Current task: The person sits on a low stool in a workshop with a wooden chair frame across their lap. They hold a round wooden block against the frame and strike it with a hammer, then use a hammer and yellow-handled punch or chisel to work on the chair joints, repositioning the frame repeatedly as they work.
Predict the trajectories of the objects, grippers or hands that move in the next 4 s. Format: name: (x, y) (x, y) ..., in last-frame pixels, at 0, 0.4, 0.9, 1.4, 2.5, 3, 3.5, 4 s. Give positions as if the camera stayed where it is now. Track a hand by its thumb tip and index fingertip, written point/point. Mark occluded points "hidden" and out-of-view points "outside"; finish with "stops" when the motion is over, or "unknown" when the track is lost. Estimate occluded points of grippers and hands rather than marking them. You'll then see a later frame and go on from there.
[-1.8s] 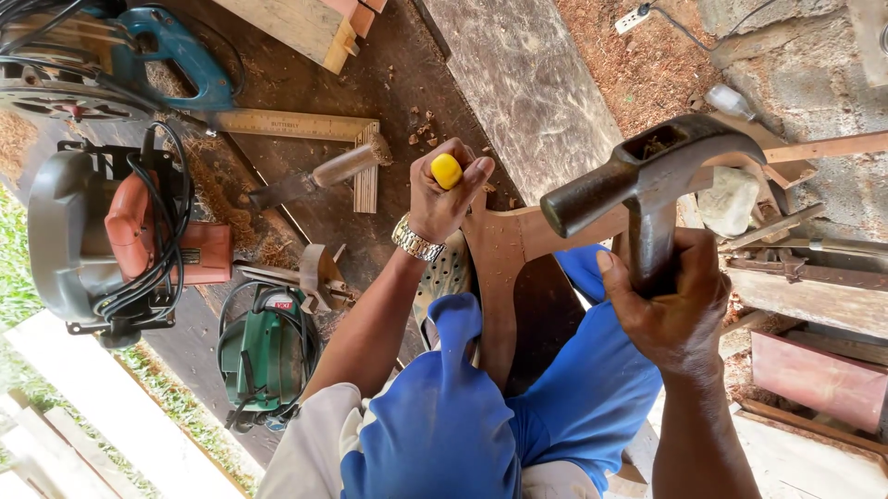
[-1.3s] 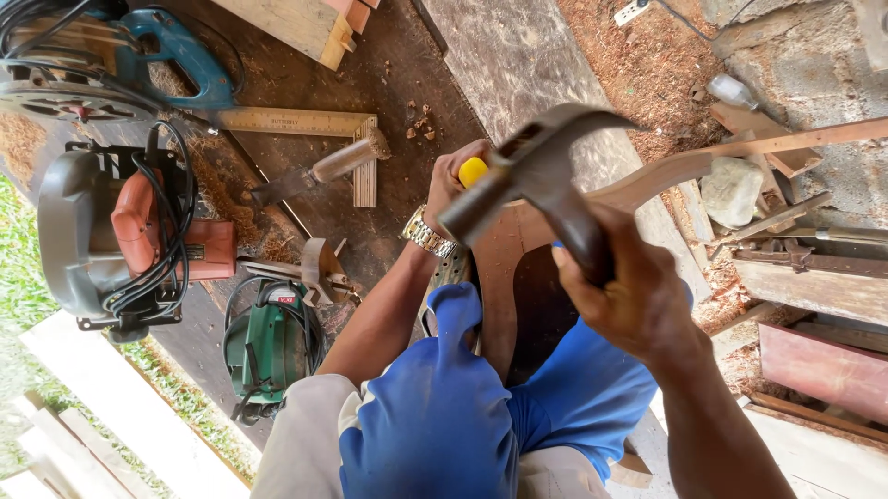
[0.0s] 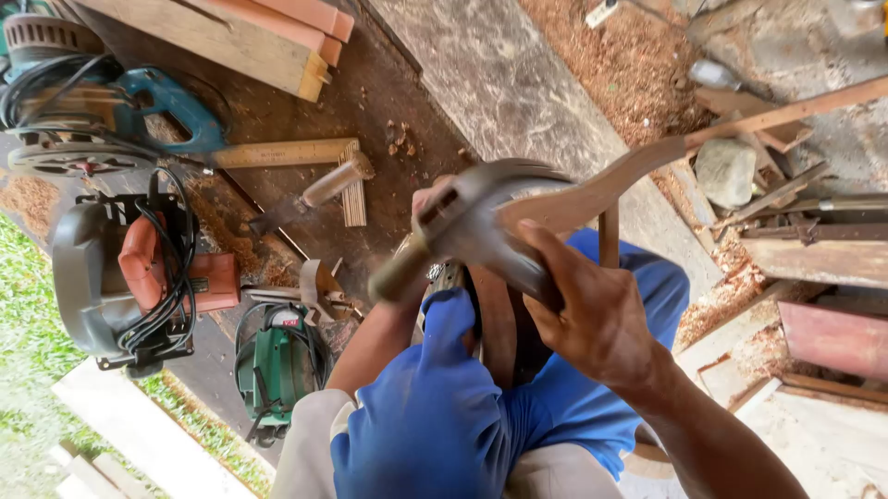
claw hammer: (493, 243) (502, 238) (610, 216) (600, 267) (589, 369) (558, 371) (539, 329) (558, 375)
yellow-handled chisel: hidden (434, 189) (470, 270) (470, 280) (466, 294) (471, 282) stops
left hand: (482, 209)/(471, 201) (472, 182)/(464, 185) (501, 293)/(503, 281) (487, 317)/(496, 305) (485, 333)/(498, 313) (484, 319)/(502, 298) (486, 320)/(502, 301) (494, 309)/(511, 295)
right hand: (523, 293)/(522, 221) (535, 290)/(538, 230) (583, 277)/(607, 267) (581, 294)/(604, 285) (567, 349)/(587, 362) (549, 323)/(572, 327) (556, 326)/(571, 321) (557, 333)/(566, 327)

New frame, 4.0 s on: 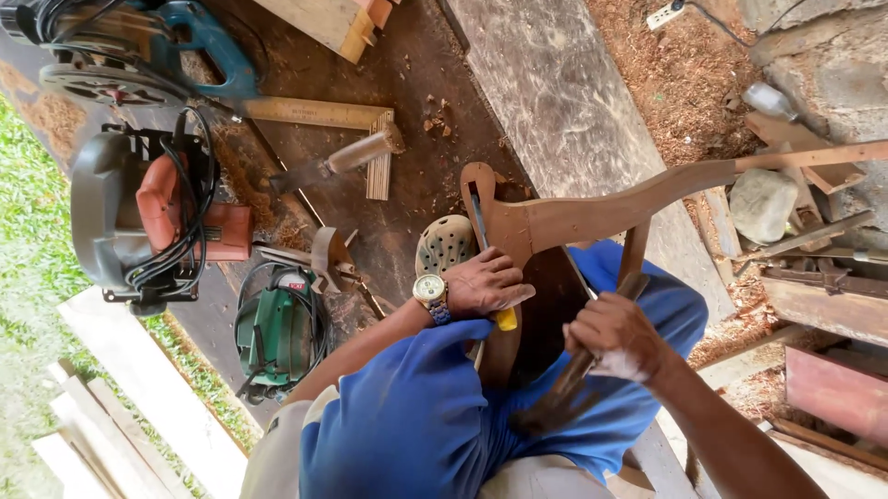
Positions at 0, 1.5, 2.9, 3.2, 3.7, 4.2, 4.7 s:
claw hammer: (569, 381) (560, 392) (555, 359) (561, 369) (555, 346) (585, 285) (628, 240)
yellow-handled chisel: (493, 273) (484, 266) (489, 265) (491, 264) (498, 264) (435, 200) (446, 161)
left hand: (511, 304)/(531, 292) (489, 311)/(503, 302) (499, 302)/(510, 290) (501, 299)/(515, 290) (504, 298)/(524, 287) (484, 198)/(477, 171) (488, 148)/(468, 159)
right hand: (574, 338)/(584, 333) (557, 332)/(580, 339) (555, 328)/(585, 339) (566, 326)/(585, 333) (575, 343)/(585, 335) (577, 314)/(598, 298) (594, 302)/(623, 287)

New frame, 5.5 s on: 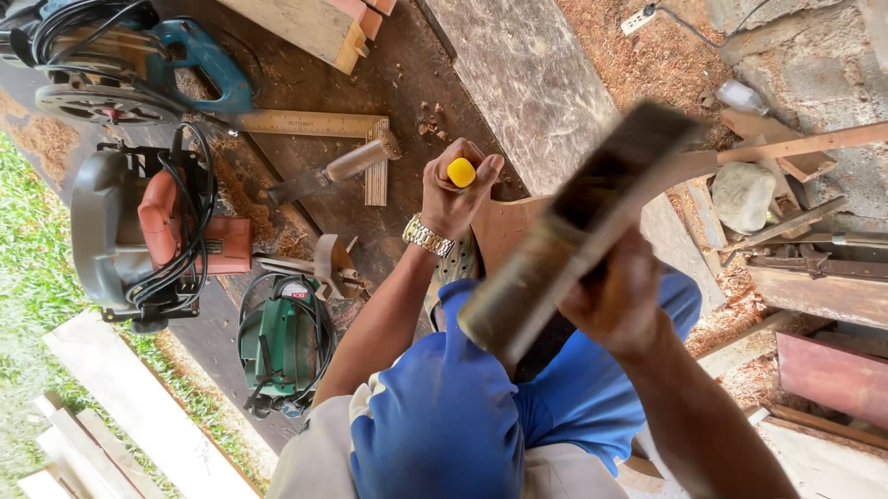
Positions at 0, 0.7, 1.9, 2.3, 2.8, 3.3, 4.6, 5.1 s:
claw hammer: (583, 229) (490, 175) (594, 44) (538, 48) (589, 25) (600, 115) (565, 22) (556, 5)
yellow-handled chisel: (461, 173) (465, 187) (455, 107) (462, 113) (464, 110) (464, 102) (438, 110) (440, 108)
left hand: (491, 164)/(471, 174) (496, 173)/(496, 168) (483, 85)/(478, 85) (493, 91)/(480, 107) (494, 89)/(479, 103) (492, 75)/(491, 83) (461, 74)/(460, 87) (465, 79)/(457, 90)
right hand: (544, 249)/(584, 186) (528, 223)/(527, 153) (591, 97)/(620, 1) (548, 96)/(552, 16) (573, 32)/outside (574, 0)/outside (553, 60)/outside (523, 13)/(540, 15)

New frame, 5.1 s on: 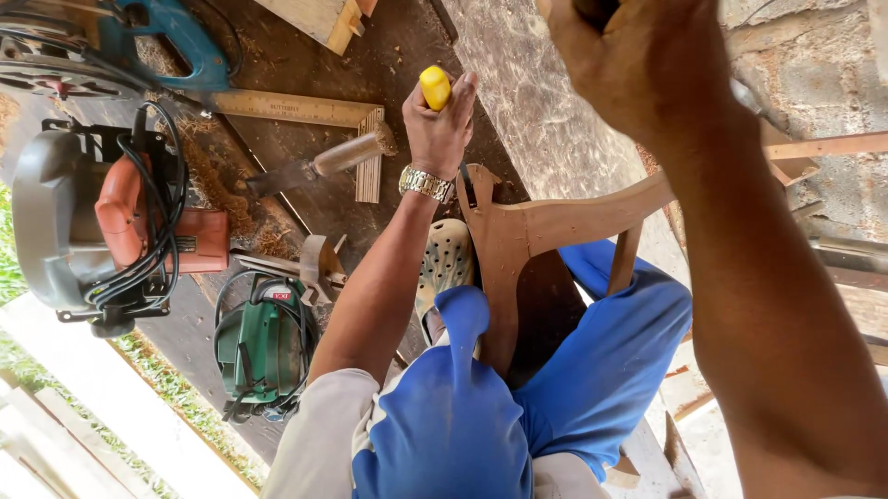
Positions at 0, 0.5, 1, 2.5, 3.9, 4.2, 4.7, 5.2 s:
claw hammer: (594, 11) hidden hidden (635, 226) (645, 269) (655, 300) (627, 387) (578, 390)
yellow-handled chisel: (441, 108) (442, 104) (446, 103) (482, 189) (500, 285) (494, 284) (512, 284) (499, 275)
left hand: (471, 77)/(461, 89) (470, 74)/(466, 84) (475, 69)/(470, 85) (523, 185)/(497, 195) (511, 318)/(523, 311) (512, 316)/(519, 309) (524, 319)/(540, 315) (514, 313)/(536, 298)

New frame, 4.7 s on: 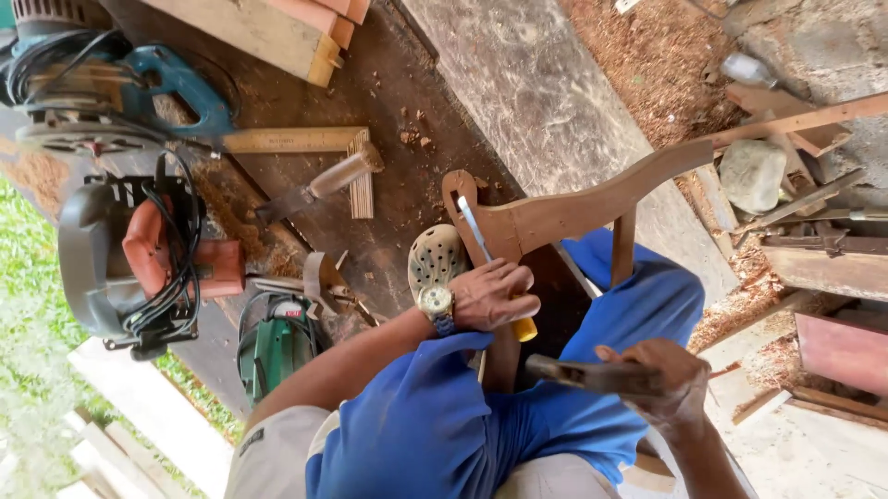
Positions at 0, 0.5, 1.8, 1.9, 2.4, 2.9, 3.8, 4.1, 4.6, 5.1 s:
claw hammer: (617, 377) (568, 382) (627, 262) (633, 269) (601, 304) (523, 290) (625, 249) (645, 248) (622, 266) (637, 281)
yellow-handled chisel: (499, 280) (486, 273) (442, 188) (447, 191) (485, 239) (479, 223) (414, 113) (346, 118) (383, 188) (373, 187)
left hand: (514, 315)/(529, 310) (504, 309)/(524, 293) (475, 169)/(457, 173) (479, 170)/(458, 177) (499, 219)/(477, 211) (497, 205)/(474, 198) (413, 48)/(420, 78) (380, 94)/(381, 95) (433, 186)/(426, 157) (425, 207)/(411, 161)
right hand: (599, 354)/(632, 372) (562, 338)/(595, 346) (589, 292)/(617, 293) (591, 295)/(616, 295) (559, 319)/(586, 302) (519, 309)/(534, 283) (593, 278)/(607, 273) (600, 275)/(614, 272) (582, 294)/(596, 288) (596, 313)/(609, 308)

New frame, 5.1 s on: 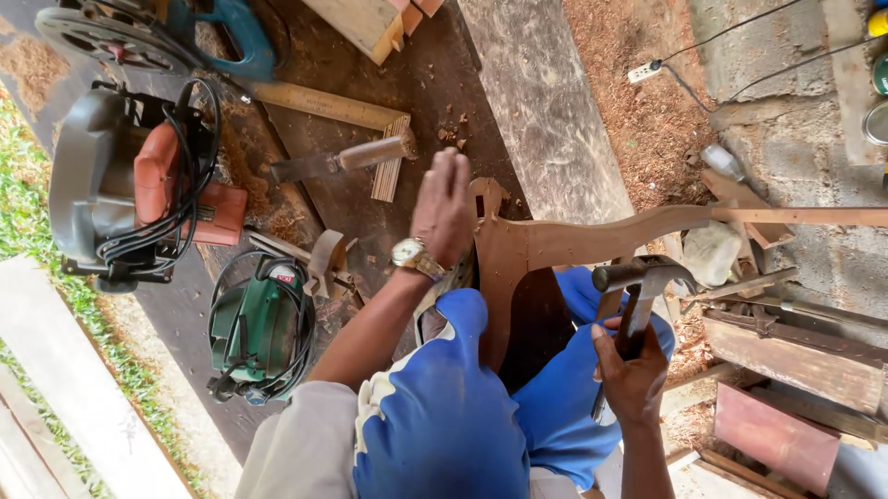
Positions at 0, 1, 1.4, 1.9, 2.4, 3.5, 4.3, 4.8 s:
claw hammer: (638, 308) (632, 307) (638, 307) (647, 303) (644, 300) (521, 246) (525, 243) (545, 255)
wide wooden-handled chisel: (344, 159) (344, 159) (379, 153) (437, 204) (451, 212) (452, 208) (472, 200) (495, 208)
left hand: (451, 200)/(451, 153) (374, 153)/(376, 125) (436, 144)/(417, 121) (480, 199)/(473, 189) (497, 205)/(482, 196) (503, 216)/(489, 197) (528, 210)/(509, 191) (535, 207)/(518, 192)
right hand: (596, 329)/(608, 327) (595, 332)/(607, 327) (595, 329)/(609, 321) (598, 325)/(614, 316) (597, 324)/(612, 314) (554, 279)/(569, 245) (558, 266)/(576, 237) (564, 293)/(578, 268)

